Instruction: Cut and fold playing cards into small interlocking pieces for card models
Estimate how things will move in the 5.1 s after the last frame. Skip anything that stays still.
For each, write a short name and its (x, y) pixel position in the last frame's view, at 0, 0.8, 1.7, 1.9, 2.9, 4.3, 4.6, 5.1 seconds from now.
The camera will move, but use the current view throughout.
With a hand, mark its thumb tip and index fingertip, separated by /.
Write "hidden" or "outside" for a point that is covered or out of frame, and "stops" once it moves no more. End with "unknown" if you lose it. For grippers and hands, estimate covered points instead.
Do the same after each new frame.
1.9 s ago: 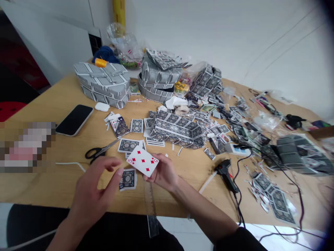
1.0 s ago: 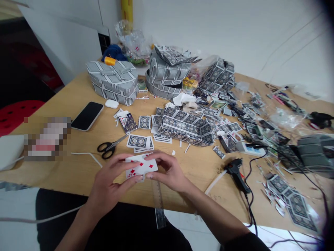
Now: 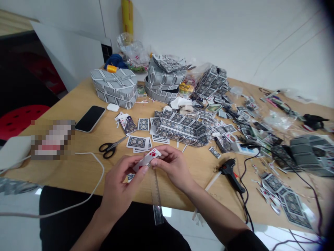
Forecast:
five of diamonds playing card: (147, 160) (147, 161) (147, 163) (147, 163) (147, 164) (144, 167) (145, 166) (144, 162)
left hand: (144, 168)/(144, 159) (144, 167)/(144, 160) (147, 167)/(146, 160) (146, 167)/(146, 160) (149, 168)/(147, 160) (133, 168)/(140, 164) (134, 165)/(141, 162) (142, 169)/(142, 160)
right hand: (149, 162)/(151, 153) (151, 164)/(151, 153) (151, 166)/(153, 155) (150, 165)/(153, 156) (151, 166)/(154, 156) (151, 170)/(153, 155) (148, 175)/(148, 161) (147, 173)/(149, 158)

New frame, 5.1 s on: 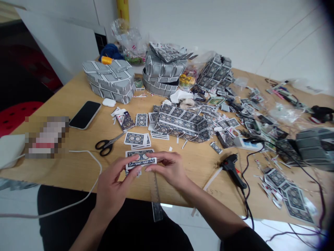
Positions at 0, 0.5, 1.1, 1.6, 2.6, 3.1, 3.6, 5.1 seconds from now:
five of diamonds playing card: (141, 160) (141, 162) (141, 160) (141, 159) (141, 161) (142, 163) (142, 165) (143, 173)
left hand: (139, 168)/(138, 158) (138, 165)/(138, 158) (138, 163)/(137, 156) (136, 163)/(136, 153) (137, 163)/(137, 158) (136, 164)/(137, 156) (137, 166)/(141, 161) (136, 172)/(142, 169)
right hand: (144, 171)/(146, 156) (145, 168)/(145, 157) (145, 166)/(143, 154) (145, 165)/(145, 152) (143, 167)/(145, 157) (143, 169)/(142, 159) (144, 169)/(142, 161) (146, 173)/(142, 170)

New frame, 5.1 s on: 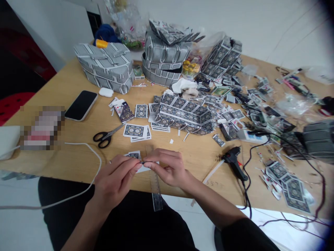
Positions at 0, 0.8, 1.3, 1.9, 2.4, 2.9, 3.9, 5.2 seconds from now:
five of diamonds playing card: (143, 166) (143, 166) (142, 165) (143, 166) (140, 164) (141, 166) (138, 176) (137, 195)
left hand: (136, 164)/(141, 162) (135, 165)/(137, 161) (136, 165)/(138, 161) (138, 165)/(140, 164) (134, 164)/(135, 161) (135, 164)/(138, 163) (127, 175)/(128, 174) (119, 195)/(122, 199)
right hand: (146, 166)/(141, 163) (146, 165)/(142, 164) (144, 165)/(141, 163) (145, 165)/(143, 163) (143, 163)/(142, 159) (144, 164)/(142, 164) (143, 169)/(142, 170) (148, 188)/(148, 189)

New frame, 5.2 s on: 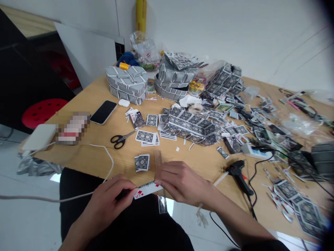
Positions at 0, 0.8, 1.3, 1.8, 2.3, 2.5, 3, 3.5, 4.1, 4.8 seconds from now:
five of diamonds playing card: (148, 190) (153, 189) (153, 209) (151, 225) (148, 206) (149, 200) (153, 199) (161, 166) (161, 164) (155, 173)
black-handled scissors: (123, 138) (123, 138) (123, 138) (123, 138) (123, 138) (123, 138) (123, 138) (123, 138) (120, 138) (135, 171)
left hand: (132, 188)/(135, 192) (143, 185)/(146, 190) (141, 198)/(136, 211) (141, 208)/(133, 223) (138, 194)/(137, 206) (140, 194)/(138, 203) (149, 198)/(154, 199) (118, 144)/(117, 142) (114, 144)/(114, 143) (148, 180)/(145, 172)
right hand: (158, 184)/(157, 186) (154, 189)/(151, 191) (162, 202)/(169, 211) (161, 216)/(166, 222) (151, 202)/(151, 202) (151, 197)/(152, 201) (157, 202)/(148, 199) (157, 173)/(159, 164) (158, 169)/(159, 157) (151, 176)/(149, 160)

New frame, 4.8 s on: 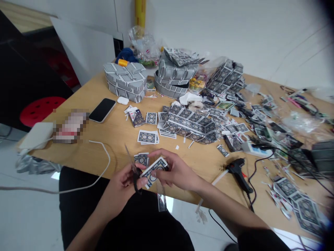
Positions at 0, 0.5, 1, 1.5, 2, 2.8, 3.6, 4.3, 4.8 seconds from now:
five of diamonds playing card: (154, 172) (150, 165) (148, 158) (152, 146) (162, 143) (160, 153) (161, 154) (167, 154) (172, 153)
black-handled scissors: (134, 169) (134, 166) (131, 168) (127, 165) (143, 185) (148, 186) (147, 190) (152, 194) (158, 192)
left hand: (147, 179)/(144, 170) (146, 173)/(142, 165) (142, 169)/(133, 161) (136, 171)/(132, 163) (144, 201)/(145, 185) (149, 209)/(156, 198) (151, 208)/(155, 202) (153, 211)/(156, 200) (152, 204)/(158, 192)
right hand: (150, 175)/(149, 159) (155, 170)/(153, 158) (150, 160)/(153, 162) (155, 153)/(153, 152) (160, 153)/(159, 146) (154, 160)/(156, 153) (156, 164)/(156, 160) (167, 165)/(162, 161) (171, 165)/(164, 157)

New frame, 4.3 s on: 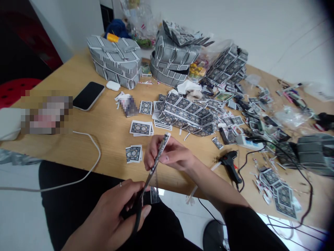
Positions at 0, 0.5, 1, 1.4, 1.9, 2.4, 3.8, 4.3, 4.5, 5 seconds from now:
five of diamonds playing card: (161, 149) (167, 148) (157, 148) (149, 145) (149, 143) (149, 142) (148, 145) stops
black-handled scissors: (142, 192) (149, 189) (142, 183) (138, 180) (135, 183) stops
left hand: (145, 208)/(148, 196) (144, 199)/(150, 187) (139, 193)/(143, 180) (138, 191)/(140, 177) (140, 193)/(140, 181) (138, 193)/(140, 180) (135, 193)/(138, 180) (138, 194)/(140, 183) stops
right hand: (161, 162)/(155, 156) (166, 162)/(158, 152) (152, 155)/(139, 139) (149, 152)/(141, 141) (149, 151)/(146, 153) (149, 149)/(146, 151) (149, 150)/(146, 154) stops

